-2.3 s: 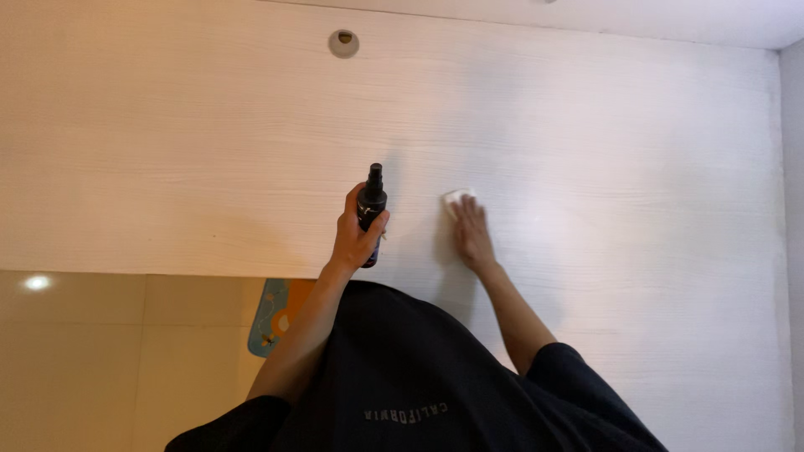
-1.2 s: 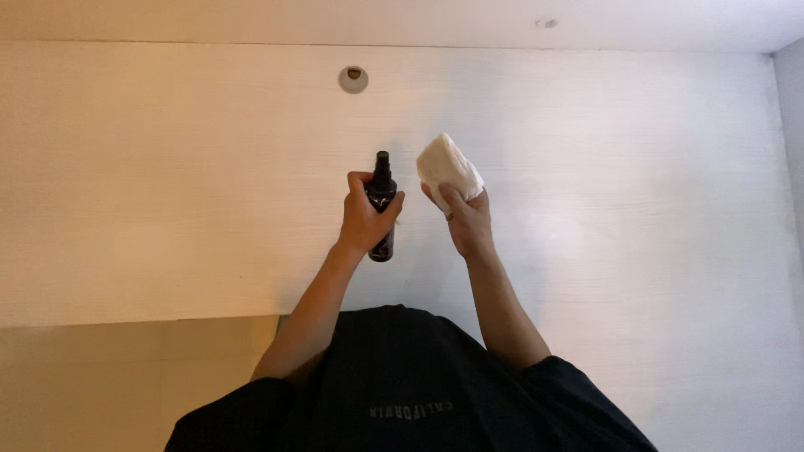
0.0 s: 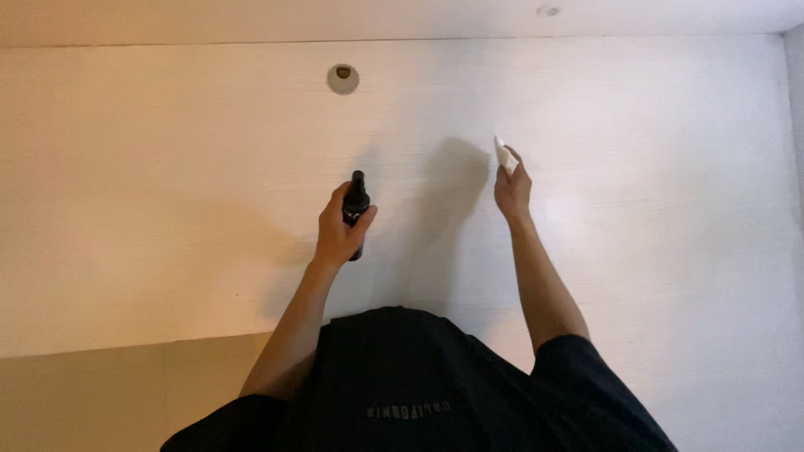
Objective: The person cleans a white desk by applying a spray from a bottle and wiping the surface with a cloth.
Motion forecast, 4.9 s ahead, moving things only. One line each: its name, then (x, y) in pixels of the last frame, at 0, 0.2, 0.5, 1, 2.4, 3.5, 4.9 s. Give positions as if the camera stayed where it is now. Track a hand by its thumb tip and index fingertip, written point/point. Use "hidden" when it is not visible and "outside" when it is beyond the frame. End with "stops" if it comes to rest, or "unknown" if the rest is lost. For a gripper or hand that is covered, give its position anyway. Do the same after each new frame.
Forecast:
dark spray bottle: (356, 215) (339, 209) (322, 215) (319, 217) (323, 214) stops
folded white cloth: (505, 157) (513, 147) (489, 149) (519, 144) (489, 156) (437, 144) (439, 145)
left hand: (374, 208)/(354, 183) (356, 209)/(335, 186) (344, 212)/(312, 194) (338, 212)/(315, 199) (342, 211)/(317, 194) (344, 211)/(318, 198) (341, 213)/(318, 190)
right hand: (501, 167)/(505, 149) (514, 160)/(516, 135) (488, 170)/(487, 144) (518, 164)/(518, 137) (482, 176)/(480, 147) (440, 164)/(430, 139) (437, 163)/(427, 141)

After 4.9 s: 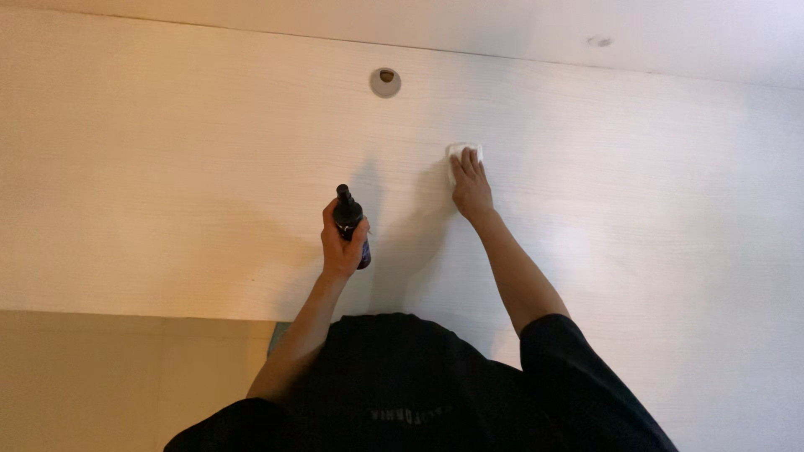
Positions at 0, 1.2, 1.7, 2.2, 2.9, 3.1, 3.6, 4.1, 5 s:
dark spray bottle: (352, 225) (345, 224) (339, 226) (335, 224) (331, 228) stops
folded white cloth: (465, 161) (425, 166) (434, 136) (424, 171) (402, 158) (420, 160) (403, 129) (423, 151) (421, 170)
left hand: (365, 222)/(344, 198) (357, 222)/(337, 198) (351, 224)/(332, 201) (346, 219)/(325, 197) (342, 223)/(322, 201) (343, 224)/(323, 202) (338, 226)/(316, 204) (341, 226)/(319, 205) (345, 229)/(325, 206)
right hand: (462, 179)/(454, 156) (431, 192)/(415, 167) (433, 161)/(422, 136) (433, 194)/(416, 175) (413, 183)/(395, 164) (431, 177)/(414, 168) (412, 152)/(395, 137) (427, 174)/(412, 156) (427, 195)/(410, 174)

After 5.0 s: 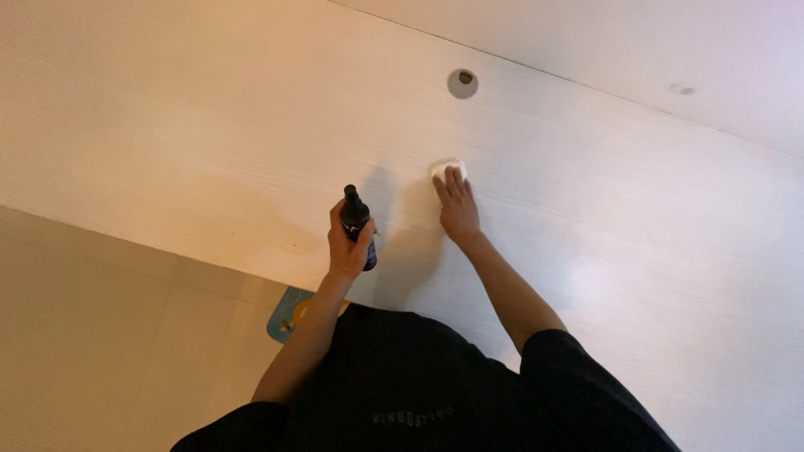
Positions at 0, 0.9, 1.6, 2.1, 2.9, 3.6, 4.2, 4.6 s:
dark spray bottle: (358, 226) (365, 226) (369, 226) (368, 228) (377, 227) (383, 230) stops
folded white cloth: (448, 176) (446, 185) (467, 186) (494, 155) (490, 159) (482, 173) (496, 211) (510, 178)
left hand: (369, 223)/(353, 198) (377, 224)/(361, 199) (382, 224)/(366, 199) (381, 226)/(365, 201) (390, 227)/(375, 200) (395, 229)/(382, 203) stops
right hand: (450, 201)/(437, 178) (447, 207)/(433, 185) (466, 209)/(455, 185) (491, 178)/(481, 153) (484, 184)/(478, 158) (482, 196)/(472, 170) (490, 230)/(487, 205) (504, 200)/(498, 173)

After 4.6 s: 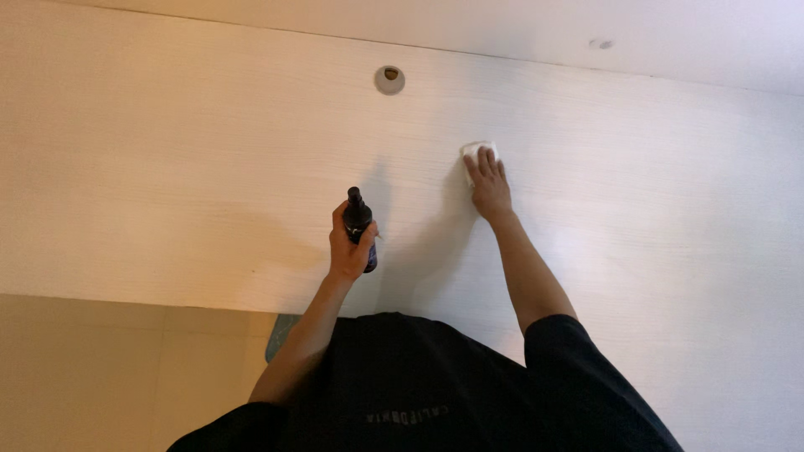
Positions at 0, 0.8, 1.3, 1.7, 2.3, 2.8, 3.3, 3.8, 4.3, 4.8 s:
dark spray bottle: (361, 229) (374, 225) (368, 228) (369, 228) (367, 229) (374, 229) (371, 229) (376, 231) (376, 230) (388, 234)
folded white cloth: (480, 159) (477, 171) (511, 167) (489, 192) (530, 176) (517, 168) (538, 181) (526, 166) (548, 188) (501, 223)
left hand: (373, 225)/(356, 202) (387, 223)/(371, 198) (381, 225)/(366, 203) (380, 225)/(366, 202) (378, 227)/(366, 202) (386, 227)/(374, 202) (382, 227)/(369, 203) (387, 229)/(373, 204) (388, 226)/(368, 193) (400, 226)/(386, 204)
right hand: (477, 182)/(467, 155) (478, 193)/(467, 168) (504, 187)/(499, 160) (482, 216)/(478, 189) (524, 200)/(519, 170) (510, 190)/(506, 161) (531, 205)/(527, 174) (520, 187)/(515, 159) (541, 206)/(544, 178) (507, 236)/(498, 211)

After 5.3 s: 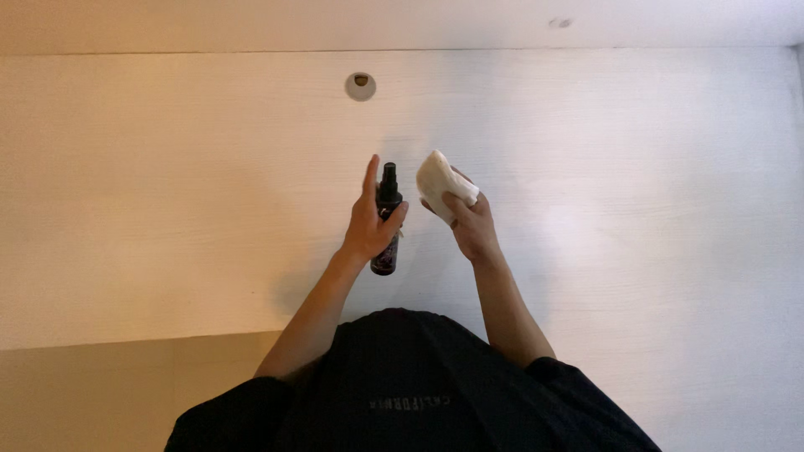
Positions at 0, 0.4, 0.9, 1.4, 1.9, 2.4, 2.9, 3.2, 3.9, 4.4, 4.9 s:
dark spray bottle: (387, 218) (388, 218) (380, 209) (343, 175) (335, 161) (334, 158) (336, 162) stops
folded white cloth: (445, 186) (441, 179) (453, 177) (522, 130) (529, 95) (520, 125) (499, 101) (510, 124) (493, 123) (471, 94) (490, 105)
left hand: (403, 207)/(372, 161) (409, 203)/(391, 157) (398, 197)/(371, 163) (360, 169)/(337, 149) (356, 156)/(333, 141) (352, 151)/(330, 136) (354, 156)/(332, 140) (355, 157)/(334, 142) (356, 157)/(333, 142) (357, 156)/(335, 141) (354, 153)/(325, 141)
right hand: (445, 192)/(444, 169) (441, 191)/(440, 161) (453, 187)/(453, 158) (520, 146)/(521, 120) (519, 115)/(521, 87) (515, 148)/(510, 122) (495, 127)/(486, 97) (506, 148)/(498, 120) (491, 146)/(482, 118) (469, 117)/(462, 88) (491, 125)/(480, 98)

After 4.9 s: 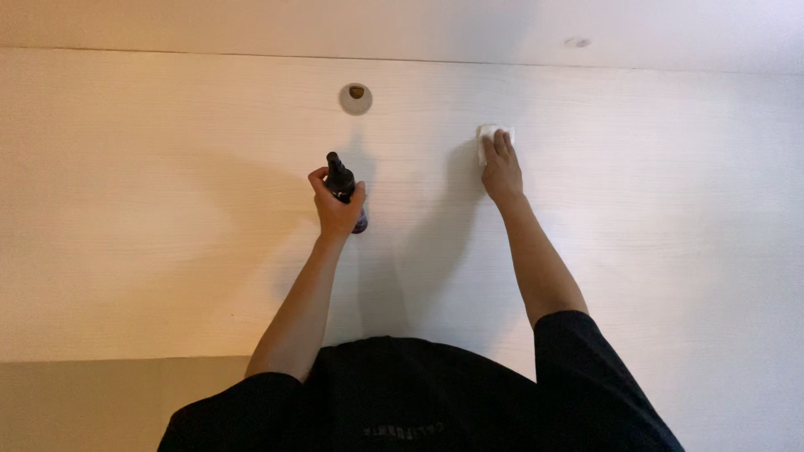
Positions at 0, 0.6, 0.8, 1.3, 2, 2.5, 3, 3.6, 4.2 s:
dark spray bottle: (345, 192) (348, 185) (349, 191) (354, 201) (353, 206) (353, 207) stops
folded white cloth: (495, 143) (462, 167) (480, 149) (437, 155) (450, 135) (465, 150) (432, 145) (439, 132) (441, 154)
left hand: (361, 184)/(332, 170) (355, 177)/(338, 159) (354, 179)/(342, 166) (361, 190)/(335, 165) (358, 191)/(341, 179) (358, 187)/(341, 182) (363, 191)/(346, 184) (368, 196)/(348, 178) (365, 195)/(349, 178)
right hand: (495, 163)/(486, 137) (466, 190)/(455, 168) (479, 167)/(471, 147) (441, 180)/(429, 156) (448, 157)/(438, 135) (464, 170)/(454, 148) (432, 170)/(422, 145) (437, 156)/(427, 129) (442, 181)/(431, 157)

